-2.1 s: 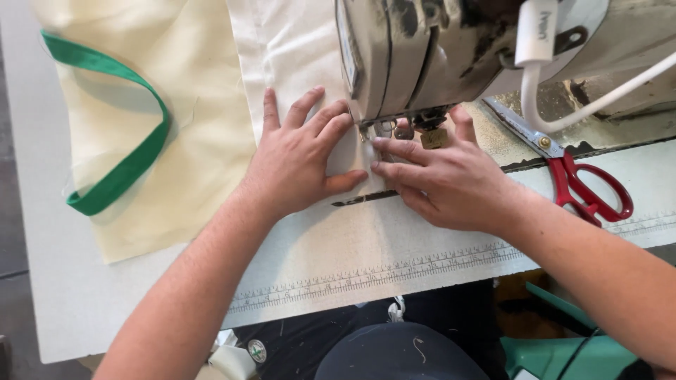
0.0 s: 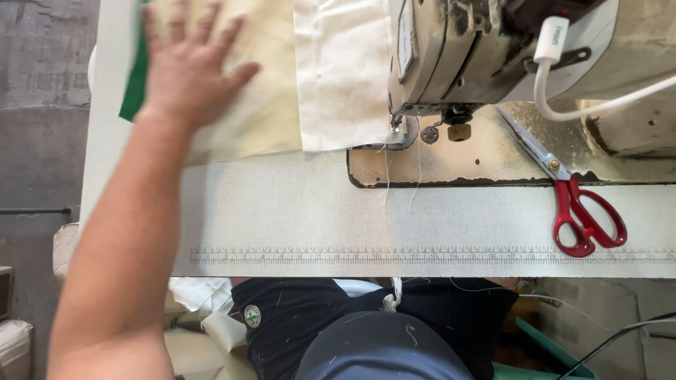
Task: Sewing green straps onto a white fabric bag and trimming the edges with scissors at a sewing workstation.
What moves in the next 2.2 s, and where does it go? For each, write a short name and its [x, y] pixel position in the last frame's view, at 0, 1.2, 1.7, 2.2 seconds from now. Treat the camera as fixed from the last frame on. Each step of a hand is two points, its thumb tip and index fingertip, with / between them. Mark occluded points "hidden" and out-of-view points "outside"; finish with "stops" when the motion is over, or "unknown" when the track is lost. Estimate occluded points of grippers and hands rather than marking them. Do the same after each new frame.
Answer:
cream fabric bag with green straps: [259, 74] [271, 224] [279, 231] [282, 229]
left hand: [265, 76]/[251, 27] [366, 189]/[361, 183] [390, 197]/[384, 171] [392, 216]/[385, 155]
right hand: [559, 311]/[536, 272] [381, 307]/[374, 298] [392, 310]/[381, 302] [405, 272]/[413, 241]

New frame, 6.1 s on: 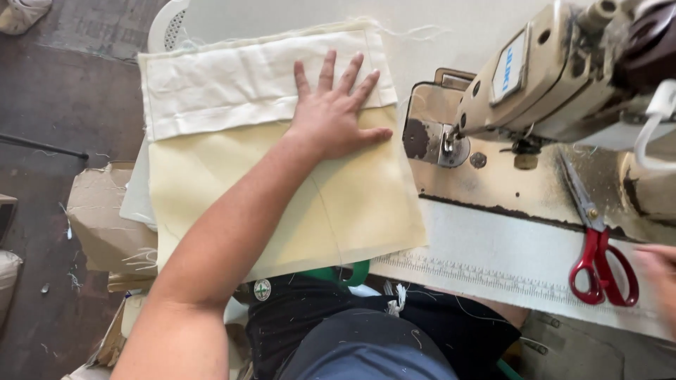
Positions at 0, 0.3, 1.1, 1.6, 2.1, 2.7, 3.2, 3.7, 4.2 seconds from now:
cream fabric bag with green straps: [280, 153] [274, 155] [271, 171] [269, 186] [270, 191] [273, 193] [261, 195] [265, 186] [268, 188]
red-handled scissors: [596, 234] [592, 228] [459, 349] [453, 351] [444, 332] [426, 300] [416, 284] [407, 257] [411, 258]
left hand: [394, 131]/[377, 71] [401, 206]/[385, 136] [394, 235]/[369, 157] [388, 251]/[366, 172] [386, 262]/[367, 182] [389, 280]/[367, 194] [373, 195]/[362, 121] [368, 198]/[359, 121] [368, 202]/[360, 124]
right hand: [643, 252]/[639, 249] [582, 270]/[604, 238] outside outside outside [427, 354]/[441, 362] [422, 336]/[438, 347] [406, 304]/[424, 317] [407, 306]/[420, 314]

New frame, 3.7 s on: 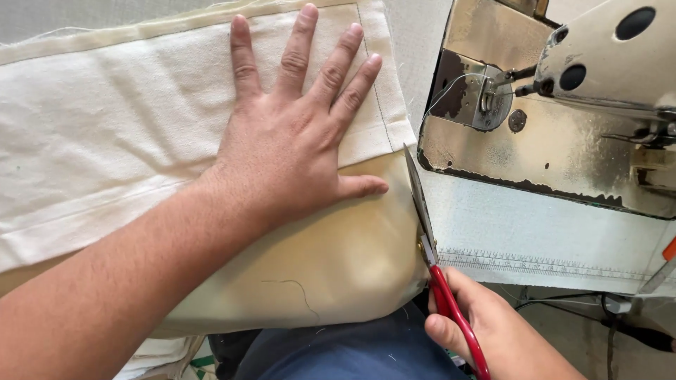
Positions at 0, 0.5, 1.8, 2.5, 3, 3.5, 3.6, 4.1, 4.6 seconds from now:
cream fabric bag with green straps: [217, 169] [222, 172] [220, 230] [220, 218] [215, 224] [44, 134] [26, 133] [55, 128] [55, 116]
red-handled scissors: [433, 264] [431, 258] [423, 277] [414, 233] [409, 218] [473, 258] [469, 240] [430, 183] [402, 164]
left hand: [391, 190]/[378, 55] [391, 195]/[378, 59] [392, 278]/[369, 140] [391, 278]/[366, 143] [394, 280]/[367, 144] [300, 286]/[351, 144] [297, 189]/[205, 43] [291, 202]/[208, 62] [292, 203]/[206, 62]
right hand: [428, 319]/[436, 318] [419, 310]/[429, 311] [419, 332]/[394, 287] [404, 281]/[379, 260] [404, 269]/[376, 251] [480, 312]/[500, 303] [475, 296]/[509, 287] [414, 257]/[478, 231] [386, 241]/[450, 207]

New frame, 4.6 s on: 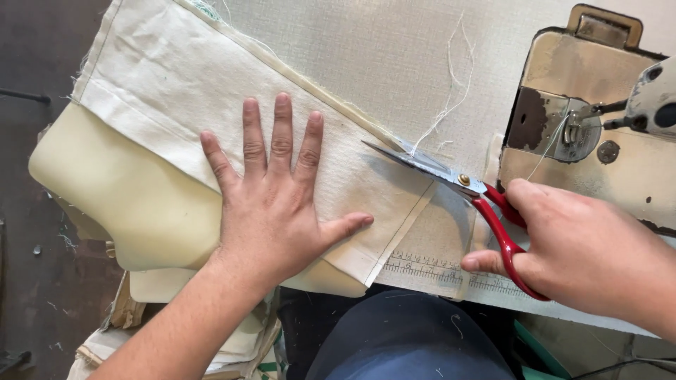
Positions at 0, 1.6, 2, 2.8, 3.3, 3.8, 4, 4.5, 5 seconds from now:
cream fabric bag with green straps: [217, 153] [233, 111] [260, 137] [252, 150] [250, 149] [252, 158] [249, 154] [243, 158] [289, 45]
red-handled scissors: [475, 192] [506, 351] [503, 349] [484, 308] [471, 287] [468, 289] [464, 281] [515, 288] outside
left hand: [372, 223]/[317, 111] [329, 148]/[326, 53] [437, 219]/[423, 118] [433, 245]/[408, 133] [434, 250]/[406, 133] [437, 273]/[405, 153] [436, 274]/[403, 154] [412, 225]/[383, 136] [425, 123]/[444, 5]
right hand: [459, 265]/[528, 236] outside outside/[470, 370] [464, 366]/[498, 366] [451, 340]/[489, 352] [453, 340]/[451, 323] [443, 333]/[443, 303] [503, 336]/[518, 340] outside

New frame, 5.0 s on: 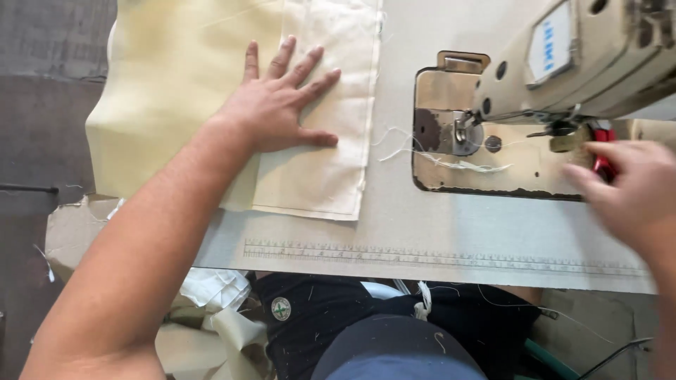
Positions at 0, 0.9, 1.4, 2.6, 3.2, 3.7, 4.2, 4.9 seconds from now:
cream fabric bag with green straps: [238, 106] [253, 258] [121, 287] [346, 209] [360, 206] [356, 201] [348, 190] [349, 193]
red-handled scissors: [602, 150] [618, 141] stops
left hand: [340, 142]/[340, 68] outside unknown
right hand: [566, 167]/[588, 146] [439, 228]/[445, 163] [361, 34]/[434, 40] [467, 207]/[479, 189] [478, 199]/[504, 191] [474, 207]/[484, 201] [468, 168]/[467, 141] [462, 162]/[467, 143]

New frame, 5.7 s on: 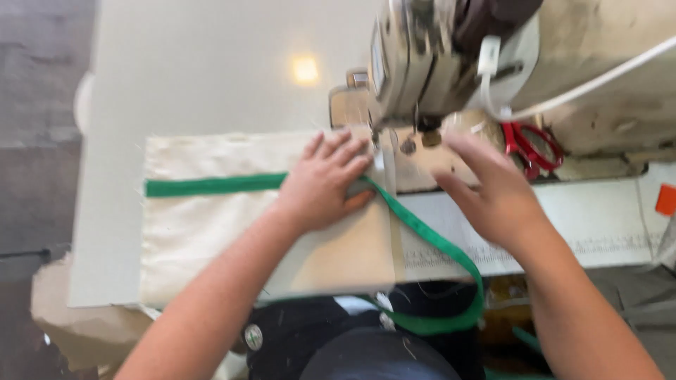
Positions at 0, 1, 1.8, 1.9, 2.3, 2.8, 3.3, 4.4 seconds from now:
cream fabric bag with green straps: [269, 216] [264, 230] [277, 230] [278, 227] [275, 240] [274, 234] [277, 225] [270, 199]
left hand: [374, 196]/[373, 158] [265, 248]/[265, 202] [250, 218]/[227, 182] [252, 218]/[229, 182] [250, 220]/[227, 184] [377, 259]/[379, 213] [396, 242]/[383, 183] [384, 189]/[374, 135]
right hand: [439, 176]/[445, 150] [331, 347]/[324, 319] [379, 310]/[372, 298] [377, 314]/[371, 299] [382, 323]/[373, 311] [381, 319]/[373, 319] [387, 315]/[384, 304] [394, 232]/[394, 195]

